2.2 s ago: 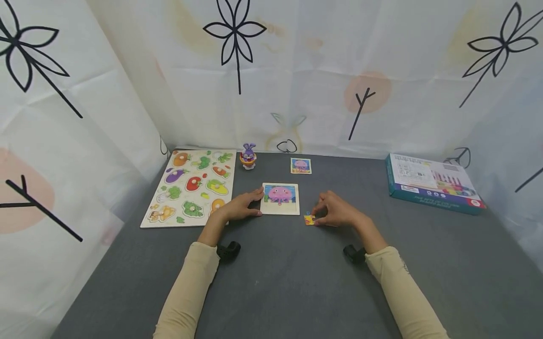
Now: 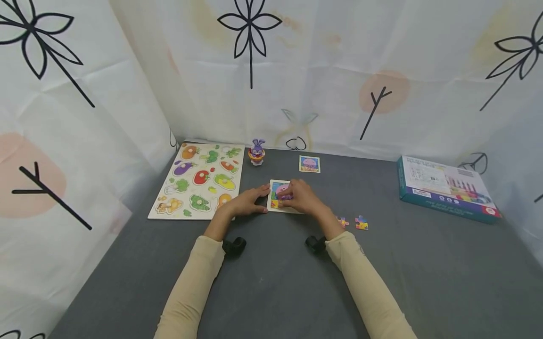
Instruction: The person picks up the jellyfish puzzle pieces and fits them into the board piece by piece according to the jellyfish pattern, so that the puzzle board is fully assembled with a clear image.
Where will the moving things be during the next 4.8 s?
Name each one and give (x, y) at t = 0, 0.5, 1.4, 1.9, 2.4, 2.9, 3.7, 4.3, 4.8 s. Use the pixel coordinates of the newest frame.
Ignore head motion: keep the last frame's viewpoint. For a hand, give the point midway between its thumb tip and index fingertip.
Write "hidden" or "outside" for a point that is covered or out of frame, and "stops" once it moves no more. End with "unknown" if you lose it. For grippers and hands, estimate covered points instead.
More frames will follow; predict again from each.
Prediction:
right hand: (277, 203) (275, 204) (273, 204) (274, 203) (273, 205) (282, 202) (330, 221) (340, 222) (344, 222)

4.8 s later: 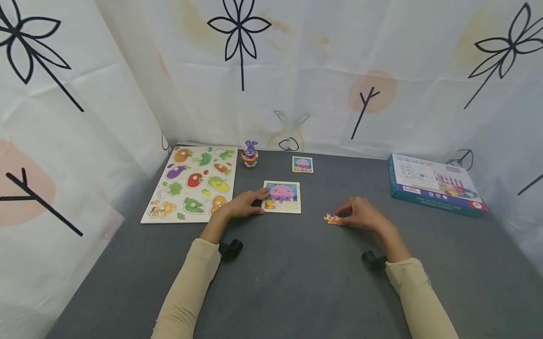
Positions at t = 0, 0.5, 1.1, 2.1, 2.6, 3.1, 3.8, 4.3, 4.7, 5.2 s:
orange-pink middle puzzle piece: (333, 219) (327, 215) (301, 203) (278, 206) stops
right hand: (337, 220) (331, 217) (304, 206) (278, 208) (278, 207) (278, 205) (277, 208) (294, 206) (334, 212) (350, 221)

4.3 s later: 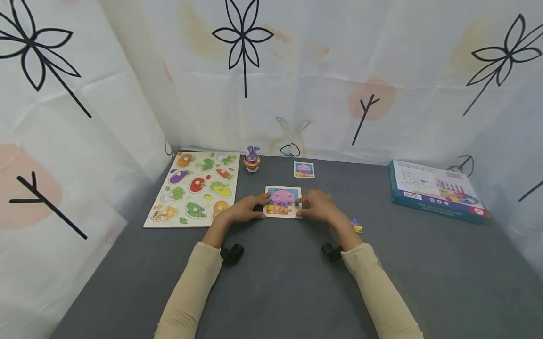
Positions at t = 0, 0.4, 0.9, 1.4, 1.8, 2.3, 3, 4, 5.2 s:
blue-yellow corner puzzle piece: (356, 226) (356, 226) (356, 227) (355, 226) (355, 225) (354, 223) (316, 207) (293, 209) (293, 211)
right hand: (295, 210) (335, 217) (351, 226) (361, 229) (359, 229) (358, 227) (320, 211) (293, 211) (312, 190)

